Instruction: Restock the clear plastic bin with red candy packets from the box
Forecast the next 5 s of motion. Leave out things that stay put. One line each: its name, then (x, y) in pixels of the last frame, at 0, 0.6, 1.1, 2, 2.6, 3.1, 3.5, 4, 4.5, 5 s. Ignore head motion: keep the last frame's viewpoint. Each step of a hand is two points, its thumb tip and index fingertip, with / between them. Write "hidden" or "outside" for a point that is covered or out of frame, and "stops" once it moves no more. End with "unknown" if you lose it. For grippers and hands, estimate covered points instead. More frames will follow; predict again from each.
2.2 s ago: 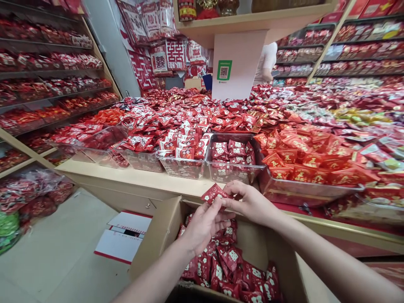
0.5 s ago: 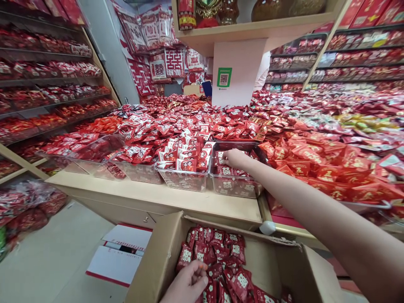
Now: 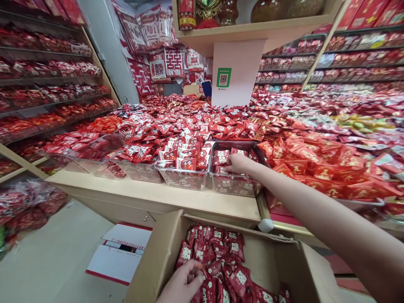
red candy packet: hidden hidden hidden hidden (241, 257) (248, 264) (243, 255) (237, 249) (233, 241) (224, 263)
left hand: (202, 278)/(204, 272) (202, 277)/(204, 274) (201, 277)/(203, 275) outside/(212, 283) (244, 265)/(240, 251) (246, 258)/(244, 257) (262, 296)/(247, 247) (236, 244)/(230, 226) (239, 251)/(230, 233) outside/(233, 234)
right hand: (225, 170)/(230, 166) (243, 154)/(239, 154) (238, 157)/(238, 155) outside/(235, 277) (256, 285)/(249, 248) (265, 270)/(264, 268) (246, 275)/(244, 278) (251, 244)/(248, 245) (246, 252)/(243, 249) (252, 298)/(227, 287)

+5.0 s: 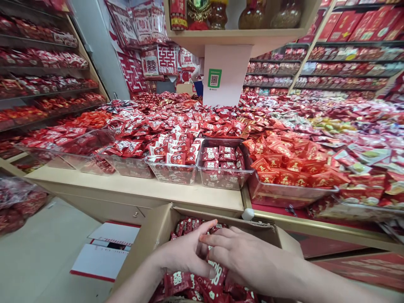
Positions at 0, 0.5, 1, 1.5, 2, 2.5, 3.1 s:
red candy packet: (207, 247) (219, 170) (229, 165) stops
left hand: (214, 277)/(217, 221) (190, 215)/(194, 207) (185, 228)/(187, 227) (187, 234)/(189, 232) (195, 289)/(201, 253) (204, 290)/(203, 271) (231, 237)/(232, 236)
right hand: (227, 270)/(206, 263) (229, 182)/(230, 180) (236, 168)/(235, 168) (232, 167)/(229, 166) (237, 259)/(234, 246) (241, 269)/(239, 269) (242, 240)/(240, 236)

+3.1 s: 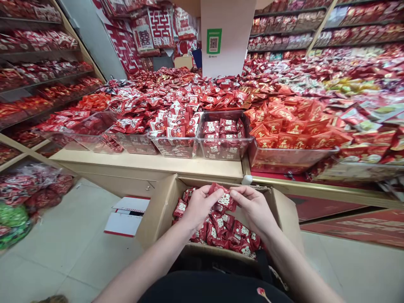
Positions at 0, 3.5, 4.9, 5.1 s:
left hand: (224, 191)/(225, 191) (193, 208)/(191, 212) (219, 198)/(225, 197) (219, 205)/(224, 199)
right hand: (233, 193)/(233, 192) (231, 231)/(234, 229) (221, 194)/(219, 192) (220, 201)/(217, 197)

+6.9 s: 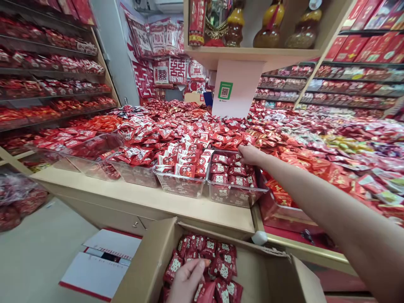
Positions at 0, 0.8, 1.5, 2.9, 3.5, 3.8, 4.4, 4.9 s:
red candy packet: (205, 292) (208, 295) (200, 285) outside (219, 163) hidden hidden hidden
left hand: (206, 261)/(209, 263) (208, 266)/(211, 268) (199, 249)/(202, 246) (223, 250)/(247, 267) (205, 271)/(213, 276) (201, 278)/(205, 280) (202, 282)/(204, 281) (196, 280)/(197, 281)

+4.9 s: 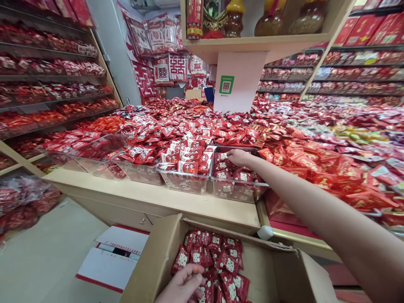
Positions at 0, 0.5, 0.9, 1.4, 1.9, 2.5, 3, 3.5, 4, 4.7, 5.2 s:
red candy packet: hidden hidden hidden hidden hidden hidden hidden (226, 221) (253, 238) (252, 274) (244, 161)
left hand: (202, 273)/(203, 274) (187, 263)/(188, 263) (189, 266)/(191, 264) (189, 267)/(192, 263) (188, 268)/(193, 264) (189, 268)/(194, 264) (188, 269)/(193, 264) (221, 228)/(224, 216) (255, 251)/(238, 225) (255, 282)/(238, 234) (192, 241)/(187, 222)
right hand: (228, 158)/(227, 158) (224, 164)/(229, 157) (230, 160)/(230, 160) (225, 163)/(225, 161) (214, 170)/(217, 159) (232, 152)/(233, 153) (242, 154)/(242, 156) (245, 220)/(230, 202) (277, 247)/(275, 261) outside/(263, 274) (252, 170)/(249, 164)

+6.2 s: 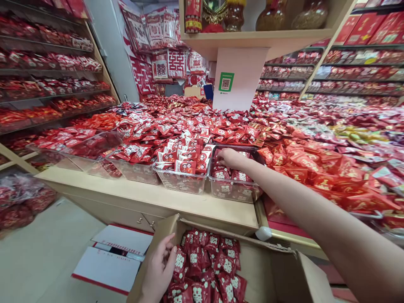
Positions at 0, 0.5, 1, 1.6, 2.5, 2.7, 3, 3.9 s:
red candy packet: hidden hidden hidden (256, 272) (250, 273) (246, 268) (237, 162) (225, 161)
left hand: (175, 249)/(175, 236) (176, 250)/(176, 238) (199, 274)/(202, 260) (275, 294)/(267, 271) (255, 281)/(246, 270) (242, 267)/(240, 262) (229, 262)/(226, 253) (223, 285)/(221, 281)

